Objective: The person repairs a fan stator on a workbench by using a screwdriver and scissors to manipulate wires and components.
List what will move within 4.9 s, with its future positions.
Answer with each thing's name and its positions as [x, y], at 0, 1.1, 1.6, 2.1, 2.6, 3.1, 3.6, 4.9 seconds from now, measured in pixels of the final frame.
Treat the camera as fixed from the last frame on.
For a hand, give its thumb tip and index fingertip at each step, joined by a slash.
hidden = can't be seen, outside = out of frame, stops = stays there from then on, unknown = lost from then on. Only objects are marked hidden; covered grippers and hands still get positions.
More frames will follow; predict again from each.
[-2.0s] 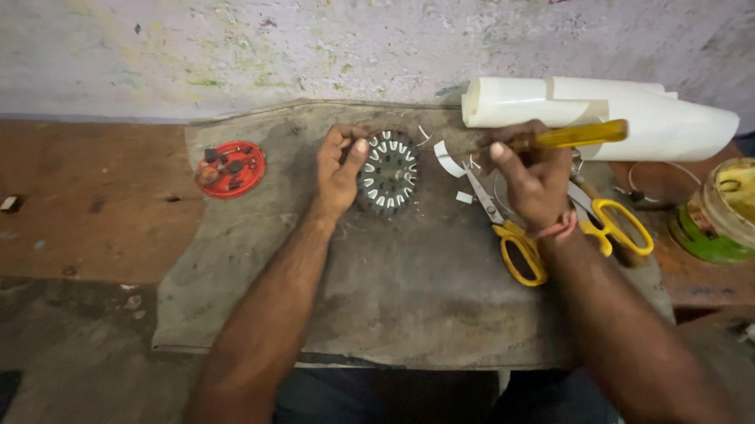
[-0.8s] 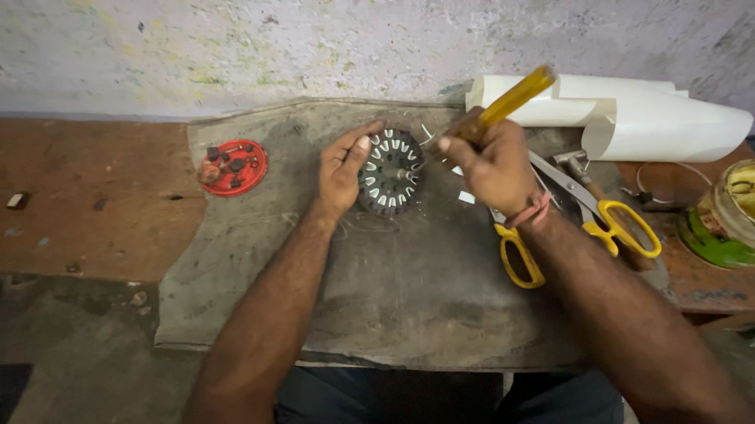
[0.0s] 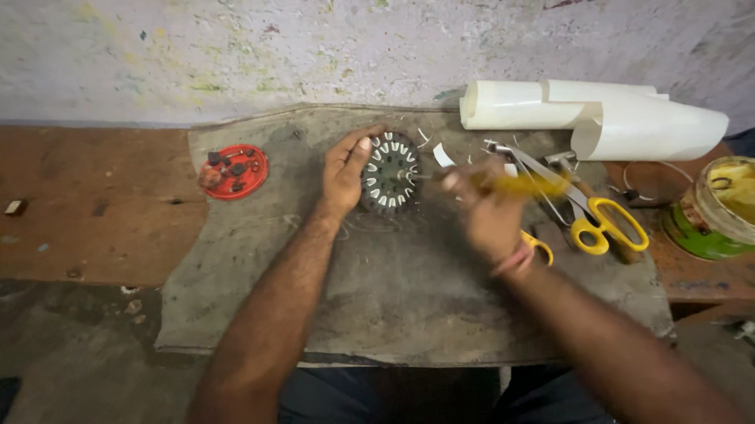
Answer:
yellow-handled screwdriver: [498, 184] [494, 182] [504, 168] [493, 138] [514, 221] [481, 218] [492, 141] [445, 224]
right hand: [441, 175]/[438, 174] [446, 172]/[454, 166] [456, 160]/[462, 158] [455, 145]/[464, 130] [461, 213]/[467, 204] [440, 200]/[445, 191] [449, 149]/[461, 130] [411, 204]/[417, 197]

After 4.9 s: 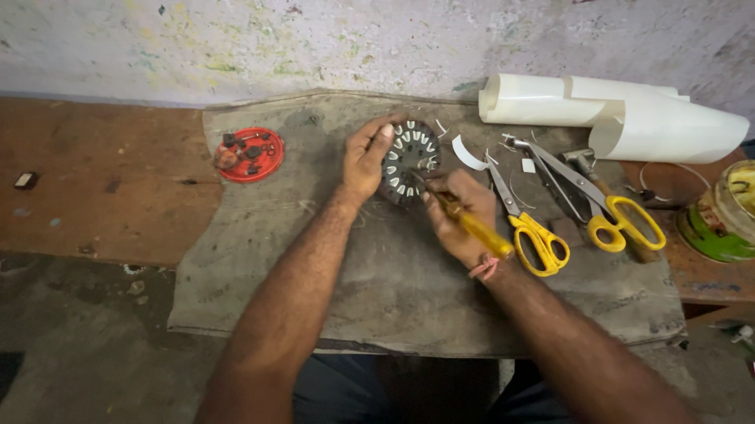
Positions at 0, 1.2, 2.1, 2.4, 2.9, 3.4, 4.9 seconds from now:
yellow-handled screwdriver: [460, 216] [437, 228] [447, 234] [448, 232] [502, 193] [487, 108] [487, 116]
right hand: [426, 195]/[433, 187] [419, 199]/[420, 191] [419, 200]/[422, 194] [424, 203]/[424, 201] [450, 163]/[456, 156] [446, 132]/[445, 139] [441, 138]/[442, 145]

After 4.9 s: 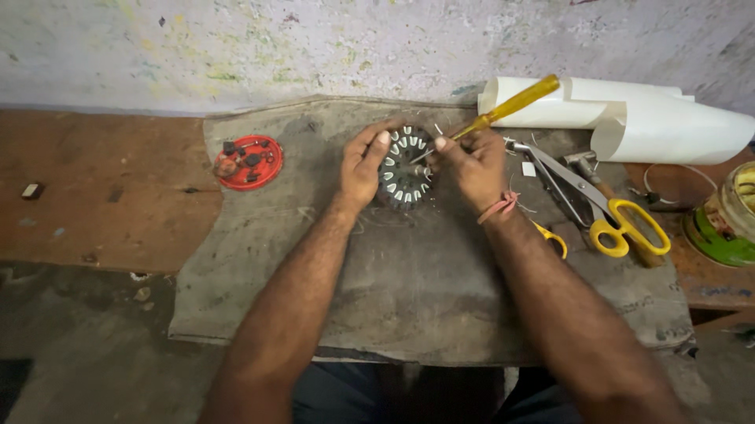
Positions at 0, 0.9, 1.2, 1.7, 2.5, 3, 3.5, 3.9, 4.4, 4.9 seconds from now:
yellow-handled screwdriver: [486, 119] [491, 112] [488, 137] [501, 134] [497, 133] [504, 132] [502, 138] [496, 126] [497, 125] [493, 133]
right hand: [440, 141]/[442, 148] [448, 135]/[453, 137] [435, 145]/[449, 150] [444, 140]/[456, 145] [443, 145]/[454, 147] [449, 141]/[459, 145] [444, 143]/[455, 148] [446, 141]/[449, 144] [444, 140]/[452, 144] [439, 146]/[447, 150]

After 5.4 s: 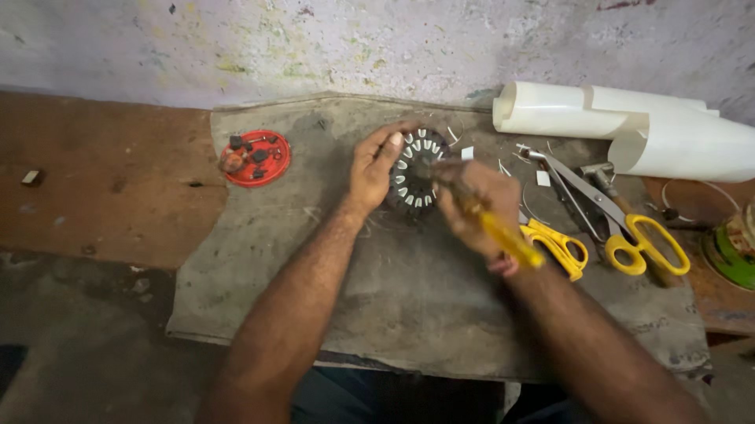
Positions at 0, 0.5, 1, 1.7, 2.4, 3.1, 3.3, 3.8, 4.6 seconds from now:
yellow-handled screwdriver: [483, 217] [468, 228] [469, 242] [473, 242] [478, 228] [475, 221] [472, 240] [466, 239] [457, 233]
right hand: [437, 185]/[445, 186] [436, 204]/[438, 195] [435, 208]/[437, 203] [439, 205]/[440, 200] [440, 201]/[448, 195] [439, 198]/[444, 192] [434, 206]/[436, 204] [429, 207]/[434, 199] [426, 201]/[430, 198]

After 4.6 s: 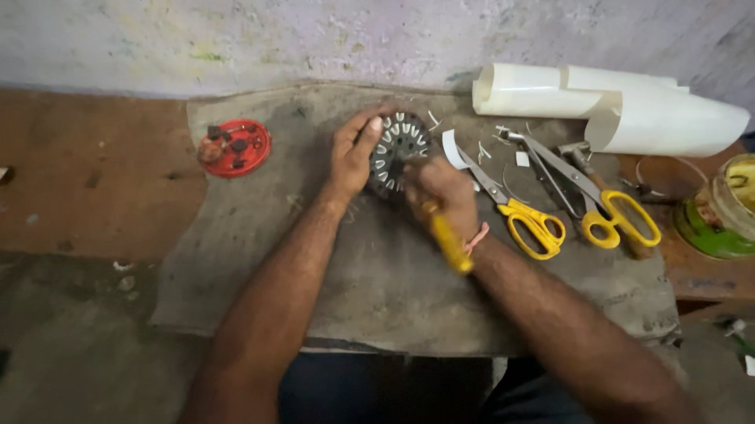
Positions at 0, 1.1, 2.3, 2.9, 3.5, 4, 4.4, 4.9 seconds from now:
yellow-handled screwdriver: [435, 218] [451, 223] [440, 217] [443, 210] [516, 114] [482, 137] [483, 136] [487, 143]
right hand: [404, 188]/[408, 185] [409, 192]/[410, 185] [401, 189]/[404, 182] [402, 186]/[413, 181] [449, 130]/[447, 125] [422, 159]/[422, 150] [421, 154]/[424, 149] [426, 155]/[430, 150]

